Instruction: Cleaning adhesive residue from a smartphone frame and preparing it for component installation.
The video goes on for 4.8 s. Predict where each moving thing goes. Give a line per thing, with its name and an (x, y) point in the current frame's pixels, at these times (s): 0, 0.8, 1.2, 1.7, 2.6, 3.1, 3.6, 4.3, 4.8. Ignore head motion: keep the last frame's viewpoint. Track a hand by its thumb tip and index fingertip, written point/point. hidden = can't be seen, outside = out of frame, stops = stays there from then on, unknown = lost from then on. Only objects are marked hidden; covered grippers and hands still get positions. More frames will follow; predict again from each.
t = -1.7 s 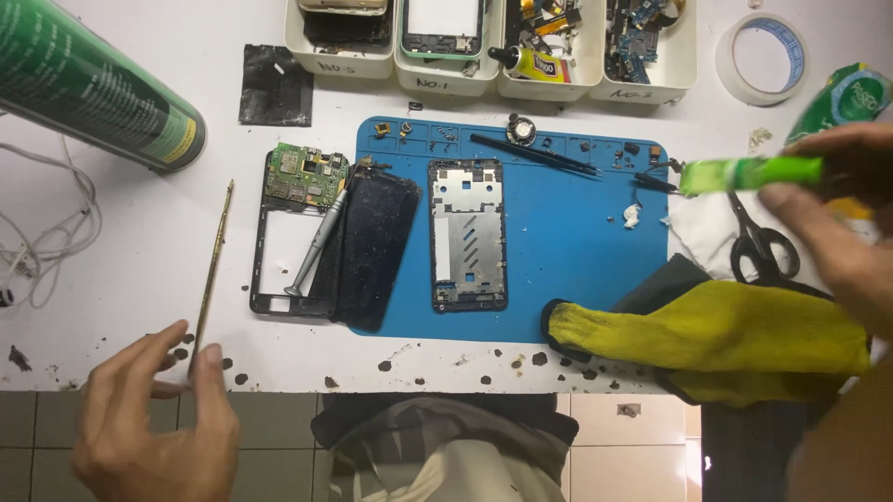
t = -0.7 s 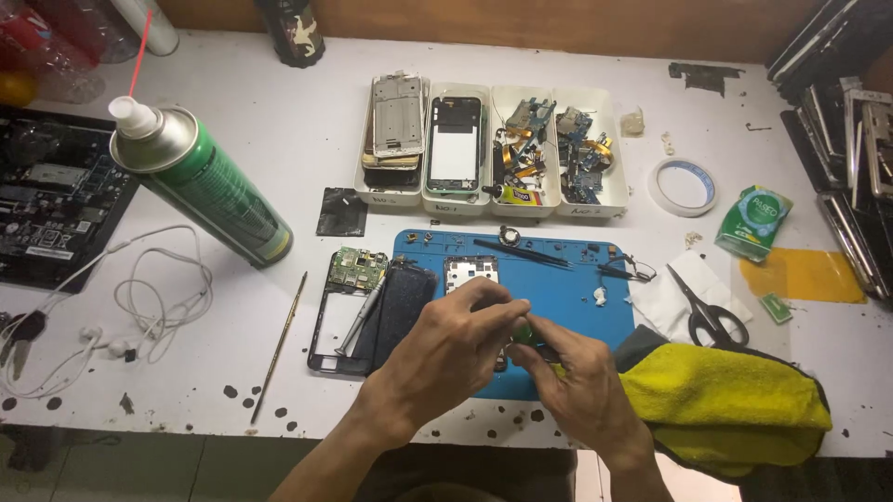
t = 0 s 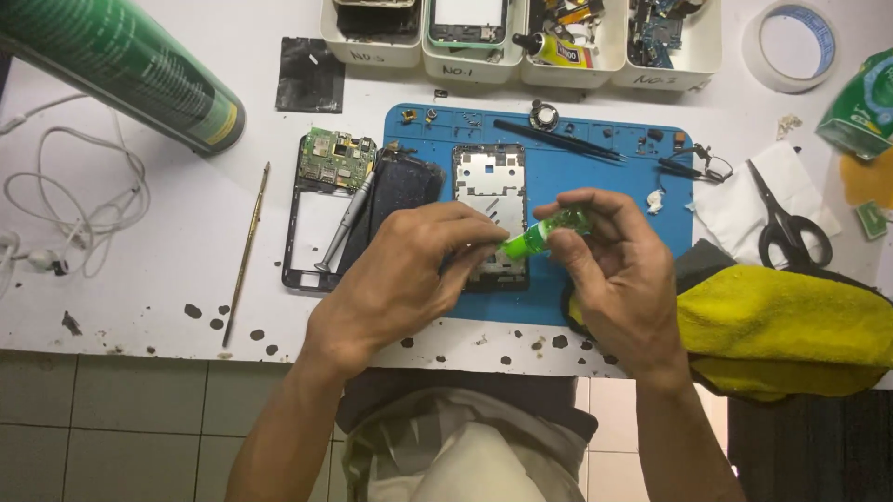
small green bottle: (547, 233) (530, 231) (545, 222) (646, 181) (775, 113) (759, 123) stops
yellow and gray cloth: (767, 321) (767, 321) (767, 321) (767, 321) (767, 321) (767, 321) (737, 308) (710, 335) (711, 322)
phone frame with metal plate: (490, 202) (490, 202) (490, 202) (490, 202) (490, 202) (490, 202) (490, 202) (467, 206) (463, 197)
left hand: (495, 257)/(510, 239) (442, 215)/(458, 200) (471, 249)/(473, 188) (642, 180)/(654, 144) outside unknown
right hand: (553, 236)/(560, 206) (527, 242)/(545, 206) (556, 225)/(569, 200) (669, 193)/(632, 160) (753, 133)/(775, 97) (736, 284)/(746, 242) (696, 325)/(721, 315) (510, 281)/(504, 242) (512, 261)/(508, 238)

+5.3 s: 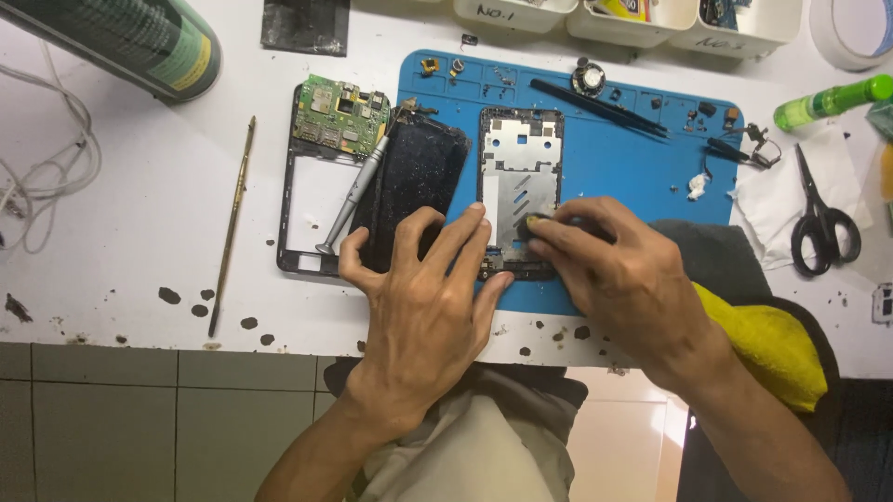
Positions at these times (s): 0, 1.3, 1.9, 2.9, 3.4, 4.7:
yellow and gray cloth: (746, 328) (853, 153) (772, 134) (762, 238) (741, 252) (723, 252)
left hand: (506, 276)/(485, 230) (513, 270)/(494, 219) (510, 256)/(495, 217) stops
right hand: (535, 247)/(534, 220) (540, 232)/(528, 210) (522, 249)/(517, 228) (538, 265)/(514, 249) (535, 264)/(514, 251) (534, 262)/(508, 243)

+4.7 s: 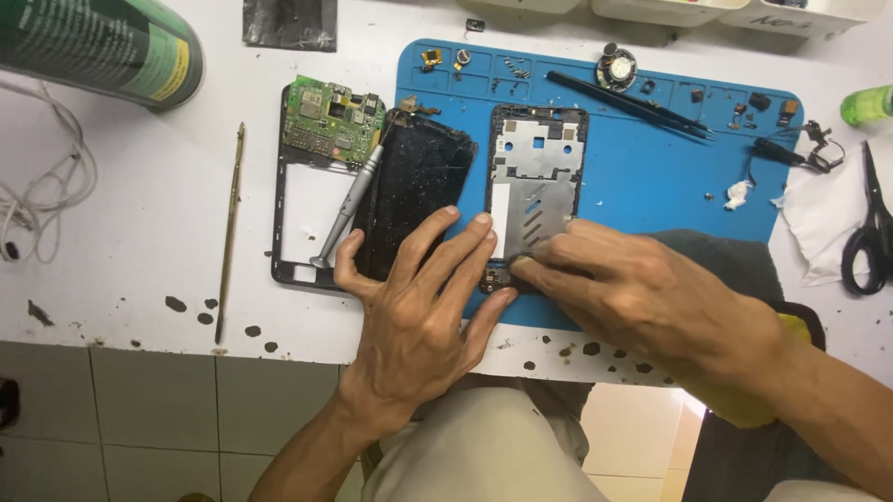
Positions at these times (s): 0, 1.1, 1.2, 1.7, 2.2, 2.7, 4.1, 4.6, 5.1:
yellow and gray cloth: (733, 393) (753, 294) (750, 288) (720, 391) (725, 392) (751, 285) (716, 265) (697, 399) (675, 388)
right hand: (540, 281)/(512, 261) (550, 275)/(531, 250) (554, 266)/(540, 238) (559, 282)/(537, 256) (559, 275)/(539, 247) (561, 293)/(535, 261) (593, 290)/(558, 259) (593, 265)/(560, 251) (569, 247)/(547, 234)

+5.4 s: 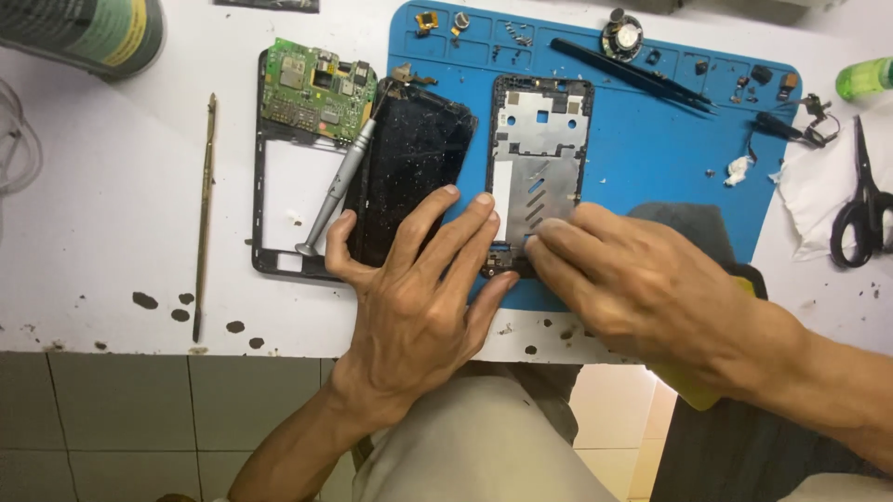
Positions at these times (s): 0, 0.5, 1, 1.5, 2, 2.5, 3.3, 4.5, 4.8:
yellow and gray cloth: (695, 383) (686, 361) (674, 364) (675, 367) (677, 358) (671, 362) (661, 352) stops
right hand: (556, 249)/(538, 238) (566, 256)/(560, 231) (531, 235)/(522, 223) (530, 225)/(532, 219) (578, 267)/(551, 244) (573, 269)/(546, 243) (580, 267)/(542, 238) (521, 253)/(504, 236) (534, 256)/(509, 244)

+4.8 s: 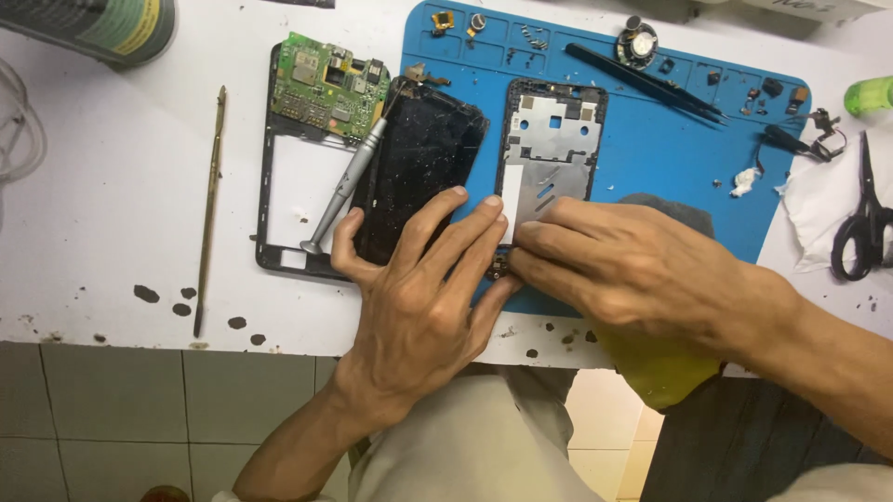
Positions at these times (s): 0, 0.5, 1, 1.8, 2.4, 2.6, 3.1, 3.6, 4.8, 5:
right hand: (537, 261)/(512, 248) (591, 261)/(542, 248) (575, 278)/(542, 246) (547, 264)/(524, 250) (578, 279)/(550, 251) (565, 281)/(544, 256) (586, 226)/(574, 206) (551, 260)/(543, 238) (575, 226)/(563, 213) (557, 276)/(529, 248)

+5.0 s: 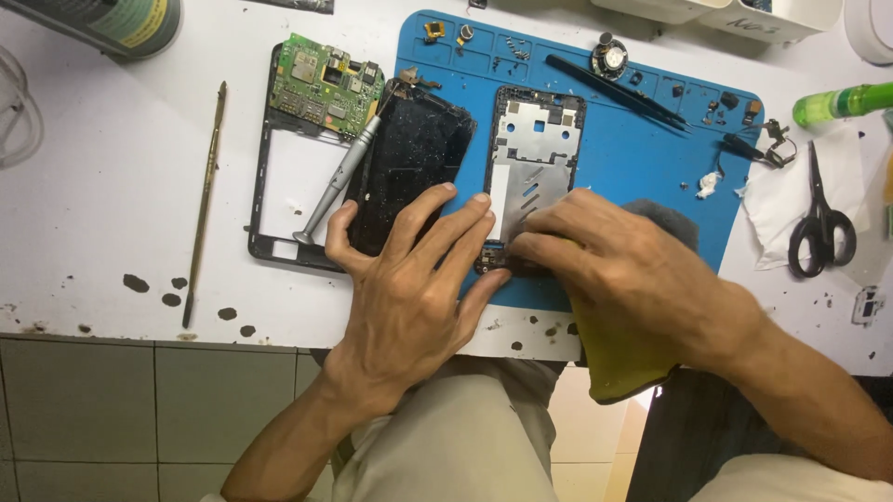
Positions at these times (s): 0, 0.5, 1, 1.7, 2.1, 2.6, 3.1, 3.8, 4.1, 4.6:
yellow and gray cloth: (625, 337) (629, 345) (634, 327) (638, 340) (660, 333) (677, 338) (769, 349) (865, 308) stops
phone frame with metal plate: (532, 181) (534, 180) (533, 188) (535, 185) (538, 190) (554, 191) stops
left hand: (503, 264)/(489, 216) (504, 261)/(489, 218) (505, 266)/(489, 220) (506, 263)/(489, 220) (508, 269)/(490, 225) (502, 278)/(518, 233) (517, 277)/(567, 270) outside/(600, 493) (415, 288)/(407, 254) (426, 271)/(416, 230)
right hand: (542, 267)/(516, 240) (554, 280)/(514, 247) (537, 166)/(534, 157) (589, 240)/(557, 216) (615, 195)/(624, 171) (599, 375)/(649, 307) (741, 363)/(769, 347) (634, 329)/(659, 307) (547, 281)/(573, 241) (667, 120)/(674, 79)

